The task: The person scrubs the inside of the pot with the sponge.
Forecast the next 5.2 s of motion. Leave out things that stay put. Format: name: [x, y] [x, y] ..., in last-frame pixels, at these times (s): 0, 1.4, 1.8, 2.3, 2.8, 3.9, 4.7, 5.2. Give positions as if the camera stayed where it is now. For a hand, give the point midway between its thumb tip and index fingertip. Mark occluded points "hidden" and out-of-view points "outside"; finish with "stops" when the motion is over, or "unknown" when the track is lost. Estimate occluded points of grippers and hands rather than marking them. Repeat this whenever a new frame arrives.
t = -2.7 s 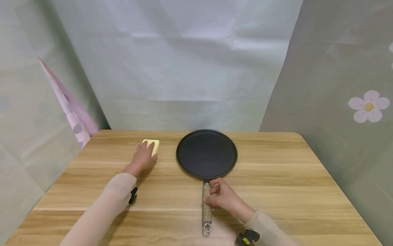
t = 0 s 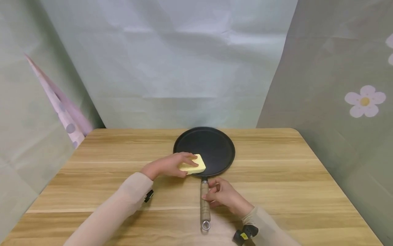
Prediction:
yellow sponge: [192, 164] [204, 165] [210, 164] [218, 161] [221, 158] [224, 151] [223, 145] [218, 140]
left hand: [185, 170] [197, 171] [204, 170] [211, 166] [215, 162] [218, 154] [218, 147] [215, 142]

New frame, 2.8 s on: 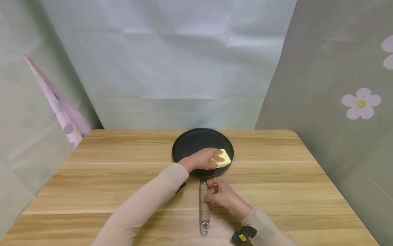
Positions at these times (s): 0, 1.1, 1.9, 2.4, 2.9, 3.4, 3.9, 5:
yellow sponge: [220, 159] [222, 152] [221, 146] [217, 141] [212, 139] [207, 137] [200, 136] [192, 138]
left hand: [214, 163] [216, 155] [216, 148] [214, 143] unknown

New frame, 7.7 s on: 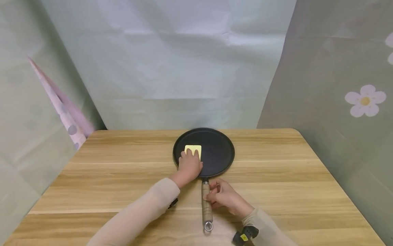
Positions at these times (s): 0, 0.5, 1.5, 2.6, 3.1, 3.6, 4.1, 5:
yellow sponge: [193, 153] [194, 155] [184, 147] [190, 141] [195, 139] [199, 137] [204, 137] [219, 143]
left hand: [192, 157] [195, 158] [184, 148] [188, 140] [193, 138] [199, 137] [204, 138] [217, 146]

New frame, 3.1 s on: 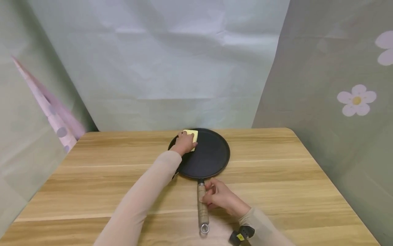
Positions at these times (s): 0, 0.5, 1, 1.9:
yellow sponge: [190, 139] [195, 138] [200, 137] [214, 144]
left hand: [188, 139] [194, 138] [199, 139] [213, 146]

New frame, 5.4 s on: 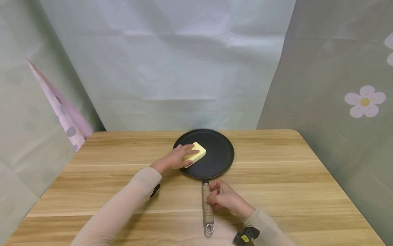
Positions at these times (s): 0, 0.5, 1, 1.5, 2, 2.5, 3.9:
yellow sponge: [194, 153] [191, 150] [188, 145] [189, 144] [185, 142] [176, 142] [155, 149]
left hand: [189, 157] [186, 152] [185, 147] [186, 145] [182, 143] [173, 143] [153, 151]

